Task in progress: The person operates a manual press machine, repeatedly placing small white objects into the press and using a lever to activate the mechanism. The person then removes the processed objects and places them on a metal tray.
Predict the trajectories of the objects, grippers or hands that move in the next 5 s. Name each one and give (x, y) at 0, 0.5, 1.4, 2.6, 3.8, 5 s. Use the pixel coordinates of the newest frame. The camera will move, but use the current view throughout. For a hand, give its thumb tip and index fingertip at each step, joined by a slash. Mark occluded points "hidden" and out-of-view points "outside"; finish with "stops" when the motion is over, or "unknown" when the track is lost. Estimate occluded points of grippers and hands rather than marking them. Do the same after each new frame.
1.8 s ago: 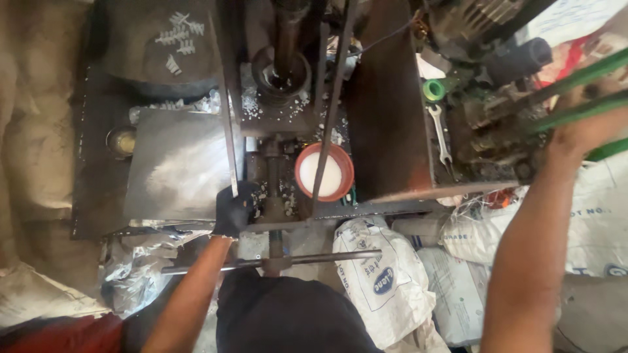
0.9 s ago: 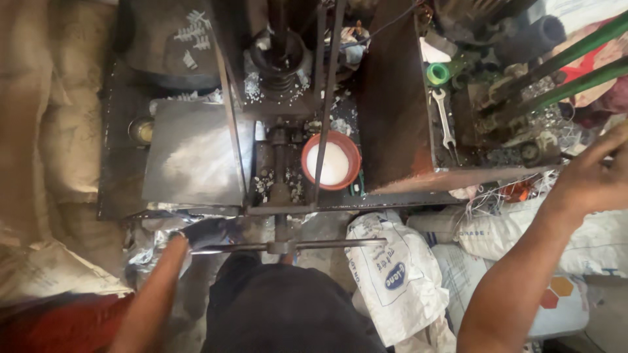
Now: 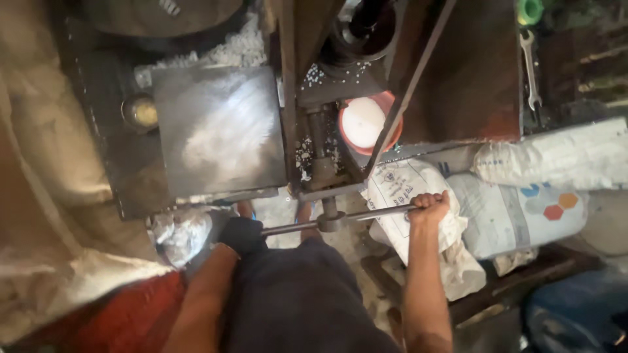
left hand: (266, 237)/(257, 236) (270, 227)/(265, 224) (233, 169)/(242, 168) (231, 171)/(240, 170) (296, 106)/(287, 94) (170, 172)/(173, 169)
right hand: (450, 191)/(439, 200) (317, 261)/(321, 264) (348, 82)/(351, 64) (368, 23)/(377, 21) (341, 93)/(333, 97) (197, 173)/(223, 131)

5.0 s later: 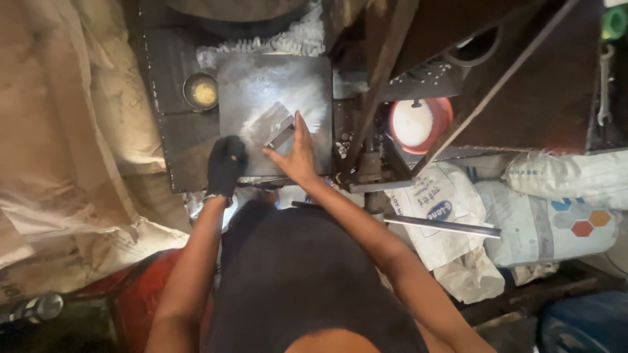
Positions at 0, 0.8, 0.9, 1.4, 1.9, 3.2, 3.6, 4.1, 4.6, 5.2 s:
steel mold block with pins: (269, 124) (280, 123) (280, 123) (280, 123) (280, 131) (309, 137) (304, 138) (278, 125) (276, 125) (266, 122)
flat steel mold plate: (282, 136) (316, 120) (325, 108) hidden hidden hidden hidden hidden hidden hidden
left hand: (238, 146)/(239, 143) (316, 130)/(311, 119) (328, 119)/(324, 107) (336, 94)/(333, 88) (283, 154)/(269, 107) (304, 154)/(313, 120) (297, 161)/(309, 116) (269, 98)/(272, 98) (267, 108)/(267, 106) (243, 120)/(241, 112)
right hand: (266, 151)/(299, 113) (353, 165)/(354, 157) (379, 156)/(381, 149) (392, 151)/(396, 145) (385, 147)/(388, 145) (386, 151)/(388, 151) (384, 154)/(388, 150) (295, 137)/(296, 135) (292, 137)/(289, 138) (312, 134)/(307, 136)

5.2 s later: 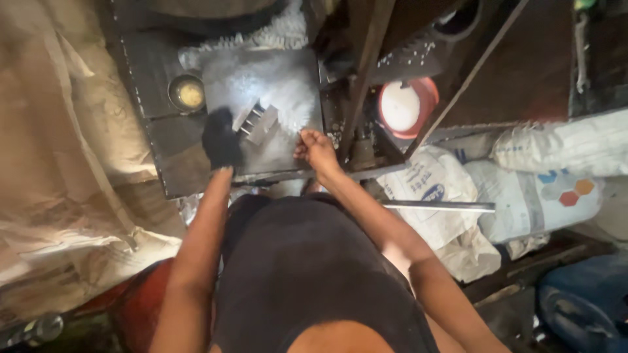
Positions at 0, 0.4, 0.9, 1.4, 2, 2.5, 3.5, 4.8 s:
steel mold block with pins: (256, 122) (256, 118) (254, 126) (269, 127) (269, 127) (254, 124) (328, 73) hidden
flat steel mold plate: hidden hidden hidden hidden (311, 118) (277, 131) (332, 81) hidden
white molded plastic piece: (292, 124) outside outside hidden hidden hidden hidden hidden
left hand: (233, 121)/(231, 114) (274, 145)/(239, 115) (262, 143)/(245, 135) (332, 101)/(325, 85) (309, 132)/(300, 119) (238, 136)/(234, 124) (325, 95)/(313, 61) (282, 136)/(284, 131)
right hand: (303, 130)/(298, 133) (274, 91)/(258, 65) (270, 122)/(260, 109) (388, 141)/(390, 139) (352, 160)/(350, 153) (268, 142)/(287, 118) (383, 137)/(386, 132) (407, 203)/(413, 199)

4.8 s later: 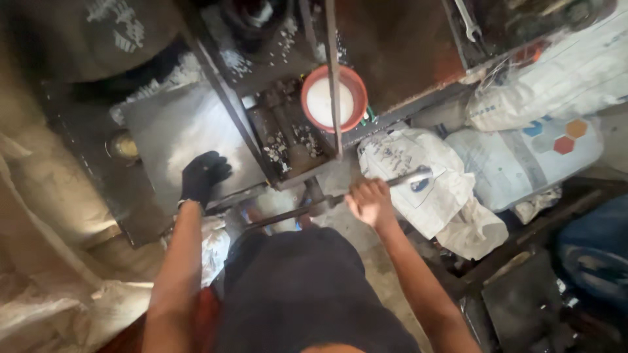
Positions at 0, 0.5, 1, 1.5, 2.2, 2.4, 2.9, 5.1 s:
steel crossbar screw handle: (322, 205) (319, 209) (321, 203) (326, 200) (332, 194) (332, 194) (332, 194) (318, 195)
left hand: (211, 159)/(214, 155) (257, 228)/(262, 216) (266, 237)/(257, 232) (270, 218)/(265, 211) (275, 136)/(283, 131) (273, 132)/(281, 128) (275, 131)/(282, 130) (256, 225)/(249, 225)
right hand: (344, 193)/(351, 187) (345, 179)/(333, 181) (432, 145)/(430, 145) (418, 145)/(421, 144) outside outside outside (578, 47)/(600, 36)

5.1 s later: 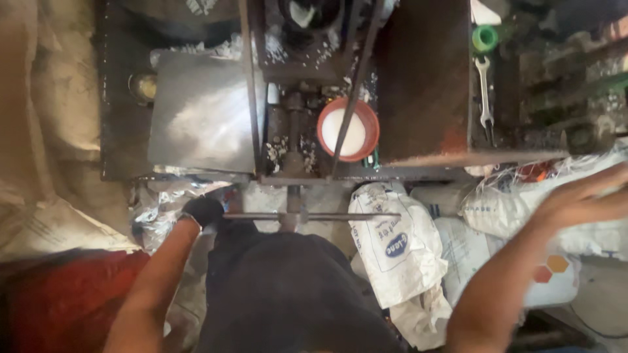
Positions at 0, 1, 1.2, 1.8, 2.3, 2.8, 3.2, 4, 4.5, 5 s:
steel crossbar screw handle: (293, 217) (279, 202) (285, 208) (295, 209) stops
steel mold block with pins: (274, 94) hidden hidden hidden hidden hidden hidden (196, 89) (183, 91) (189, 104)
flat steel mold plate: hidden hidden hidden hidden hidden hidden hidden (205, 104) (195, 105) (200, 119)
white lump of plastic scrap: (301, 14) (301, 14) (301, 14) (301, 14) (282, 81) hidden hidden hidden (272, 79) hidden
left hand: (225, 218)/(218, 216) (244, 211)/(242, 212) (241, 180)/(251, 183) (221, 146)/(225, 144) (220, 143)/(228, 145) (241, 140)/(244, 136) (286, 102)/(279, 91) (200, 108)/(186, 85) (194, 111)/(173, 89) (184, 115)/(181, 109)
right hand: (581, 183)/(605, 182) (255, 229)/(257, 235) (175, 215)/(177, 212) (285, 76)/(290, 82) (271, 40)/(269, 52) (274, 105)/(277, 104) (331, 93)/(324, 93) (274, 128)/(274, 126) (257, 78)/(266, 71) (197, 136)/(220, 100)

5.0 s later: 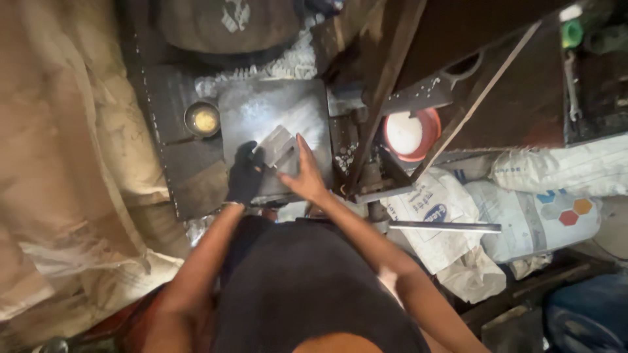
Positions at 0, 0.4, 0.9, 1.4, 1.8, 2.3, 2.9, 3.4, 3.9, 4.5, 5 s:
steel mold block with pins: (273, 144) (267, 140) (273, 148) (273, 148) (286, 139) (285, 154) (316, 152) (313, 154) (275, 152) (279, 148) (265, 145)
flat steel mold plate: (283, 155) (283, 154) (306, 145) hidden hidden hidden hidden hidden hidden hidden hidden
white molded plastic piece: hidden hidden hidden hidden hidden hidden hidden hidden (287, 157) (284, 158) (287, 76)
left hand: (261, 152)/(253, 144) (249, 185)/(250, 178) (310, 157)/(300, 146) (345, 111)/(341, 105) (289, 139)/(289, 116) (285, 152)/(281, 133) (320, 168)/(319, 130) (310, 170)/(311, 138) (270, 134)/(262, 121) (267, 131)/(264, 126) (261, 168)/(240, 144)
right hand: (281, 171)/(302, 133) (271, 174)/(299, 132) (358, 178)/(357, 171) (393, 159)/(394, 154) (393, 158)/(396, 151) (387, 153)/(392, 165) (387, 155)/(391, 163) (391, 159)/(394, 157) (289, 165)/(291, 160) (293, 164)/(289, 166) (297, 98)/(291, 95)

